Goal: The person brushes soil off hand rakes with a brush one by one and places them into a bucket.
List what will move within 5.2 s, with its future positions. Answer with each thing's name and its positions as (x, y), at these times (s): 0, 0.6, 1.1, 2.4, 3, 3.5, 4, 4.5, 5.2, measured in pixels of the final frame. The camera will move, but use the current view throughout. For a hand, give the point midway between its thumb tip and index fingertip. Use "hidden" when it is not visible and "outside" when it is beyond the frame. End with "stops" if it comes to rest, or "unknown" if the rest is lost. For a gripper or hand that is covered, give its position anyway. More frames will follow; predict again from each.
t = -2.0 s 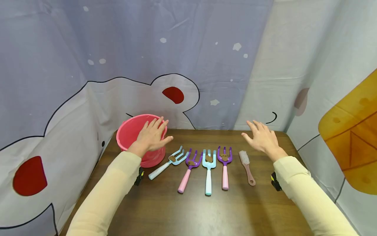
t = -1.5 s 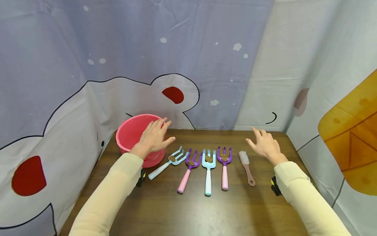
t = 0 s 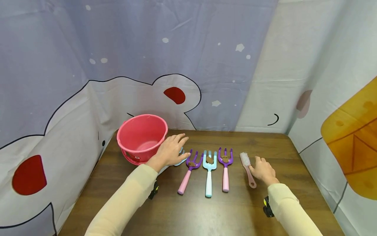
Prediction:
left hand: (189, 145) (187, 151) (183, 156) (170, 167) (169, 168) (166, 168) (163, 171) (160, 170) (160, 171)
right hand: (252, 161) (252, 170) (250, 173) (251, 175) (251, 174) (248, 175) (245, 174) stops

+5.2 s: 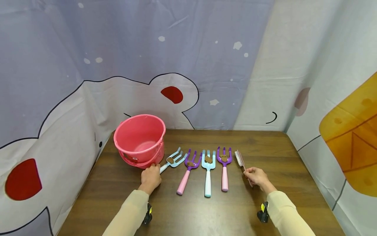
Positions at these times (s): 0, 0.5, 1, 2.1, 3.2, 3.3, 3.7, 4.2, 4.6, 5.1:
light blue hand rake: (168, 164) (169, 163) (174, 163) (186, 164) (188, 163) (188, 163) (189, 162) (185, 161) (183, 161) (186, 163)
pink scrub brush: (244, 167) (245, 164) (235, 159) (205, 159) (202, 162) (203, 162) (205, 159) (210, 157) (211, 156) (200, 161)
left hand: (158, 172) (160, 171) (163, 170) (175, 169) (177, 168) (177, 168) (178, 167) (174, 168) (173, 168) (175, 169)
right hand: (244, 172) (244, 169) (236, 164) (210, 164) (208, 164) (209, 163) (212, 161) (216, 160) (217, 159) (206, 164)

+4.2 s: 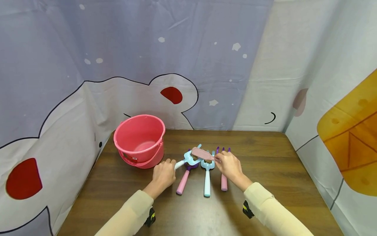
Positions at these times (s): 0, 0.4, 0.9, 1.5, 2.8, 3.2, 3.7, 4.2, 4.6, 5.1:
light blue hand rake: (184, 161) (183, 161) (185, 163) (183, 161) (178, 156) (183, 157) (187, 158) stops
pink scrub brush: (209, 157) (211, 156) (200, 161) (205, 158) (212, 154) (202, 155) (202, 157) (208, 154) (210, 152) (221, 146)
right hand: (215, 160) (216, 159) (206, 164) (210, 160) (217, 158) (208, 159) (207, 160) (213, 158) (216, 154) (225, 149)

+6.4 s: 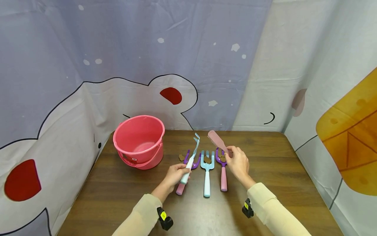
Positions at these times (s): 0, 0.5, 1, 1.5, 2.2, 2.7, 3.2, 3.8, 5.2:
pink scrub brush: (222, 146) (215, 149) (206, 153) (204, 155) (210, 151) (217, 148) (221, 147) (206, 156) (217, 149)
right hand: (225, 150) (218, 153) (211, 157) (210, 158) (215, 155) (220, 153) (223, 151) (211, 160) (220, 154)

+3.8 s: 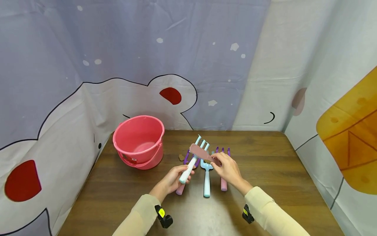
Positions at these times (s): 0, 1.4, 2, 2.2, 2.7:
pink scrub brush: (206, 156) (217, 149) (223, 149) stops
right hand: (211, 160) (220, 154) (226, 153) (227, 155) (228, 156)

